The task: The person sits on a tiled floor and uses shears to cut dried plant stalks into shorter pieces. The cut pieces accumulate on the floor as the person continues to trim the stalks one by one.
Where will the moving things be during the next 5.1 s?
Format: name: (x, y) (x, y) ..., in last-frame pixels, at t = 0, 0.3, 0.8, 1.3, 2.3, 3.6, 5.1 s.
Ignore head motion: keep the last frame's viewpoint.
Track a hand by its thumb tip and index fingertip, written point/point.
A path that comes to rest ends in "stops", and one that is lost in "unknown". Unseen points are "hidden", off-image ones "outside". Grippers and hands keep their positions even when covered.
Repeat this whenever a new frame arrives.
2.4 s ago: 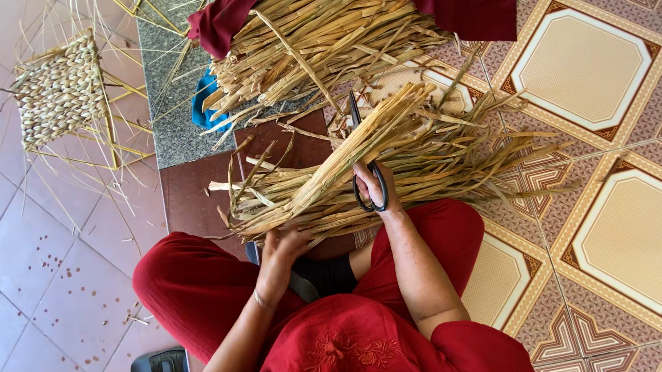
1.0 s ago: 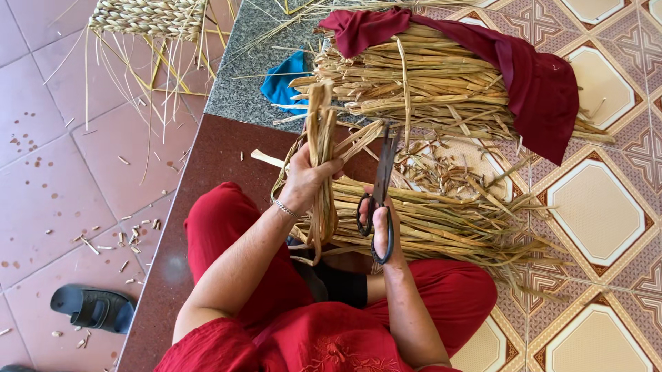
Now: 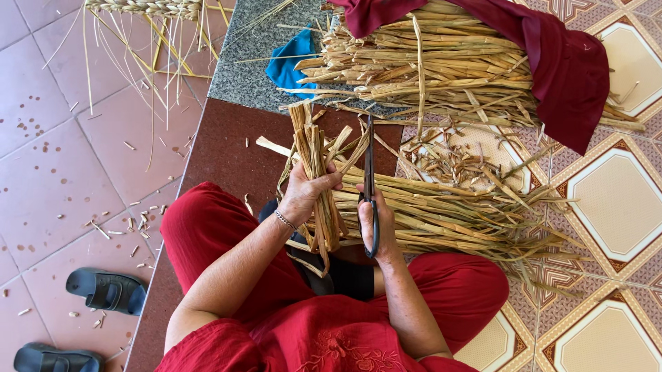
large black-handled shears: (369, 188) (379, 189) (372, 196) (376, 189) (370, 207) (371, 210) (378, 204)
small bunch of dried stalks: (317, 184) (318, 184) (319, 185) (331, 186) (328, 184) (338, 189) (334, 186)
left hand: (337, 176)/(330, 167) (337, 171)/(334, 165) (334, 166)/(335, 163) (346, 177)/(347, 172) (347, 175)/(346, 162) (362, 188)/(362, 167) (352, 189)/(354, 179)
right hand: (364, 202)/(361, 186) (373, 203)/(365, 191) (370, 219)/(364, 190) (372, 206)/(366, 185) (370, 227)/(363, 199) (364, 226)/(369, 199) (376, 215)/(366, 207)

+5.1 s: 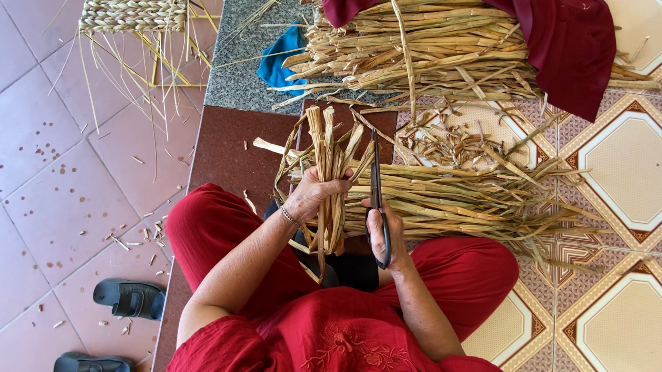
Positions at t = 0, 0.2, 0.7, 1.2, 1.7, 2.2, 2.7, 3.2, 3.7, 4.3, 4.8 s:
small bunch of dried stalks: (330, 184) (330, 185) (331, 187) (336, 191) (340, 195) (331, 185) (328, 188) (333, 192) stops
left hand: (348, 185)/(350, 174) (346, 185)/(349, 173) (349, 188)/(353, 177) (355, 189)/(360, 173) (357, 197)/(358, 186) (348, 177)/(338, 149) (347, 180)/(348, 175) (355, 189)/(356, 183) (352, 183)/(355, 180) (351, 179)/(351, 181) (355, 187)/(355, 189)
right hand: (374, 210)/(365, 202) (373, 210)/(364, 204) (382, 206)/(369, 197) (369, 221)/(369, 191) (370, 214)/(376, 186) (379, 212)/(375, 198) (379, 225)/(368, 193) (379, 218)/(371, 193) (385, 220)/(369, 193) (379, 214)/(367, 206) (384, 208)/(373, 194)

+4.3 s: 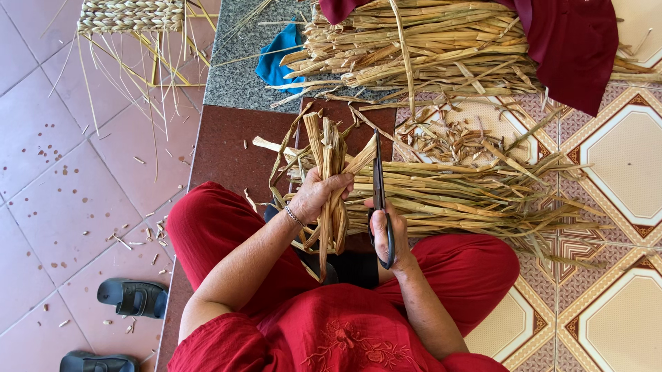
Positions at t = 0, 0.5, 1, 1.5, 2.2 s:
large black-handled shears: (380, 199) (383, 189) (398, 174) (432, 151) (388, 185)
small bunch of dried stalks: (331, 186) (334, 190) (345, 196) (340, 194) (340, 179)
left hand: (350, 176)/(351, 179) (355, 184)/(355, 186) (369, 202)/(360, 157) (362, 195)/(365, 182) (360, 157)/(363, 161)
right hand: (378, 210)/(367, 203) (384, 205)/(372, 191) (359, 190)/(381, 168) (388, 166)/(408, 150) (382, 203)/(381, 179)

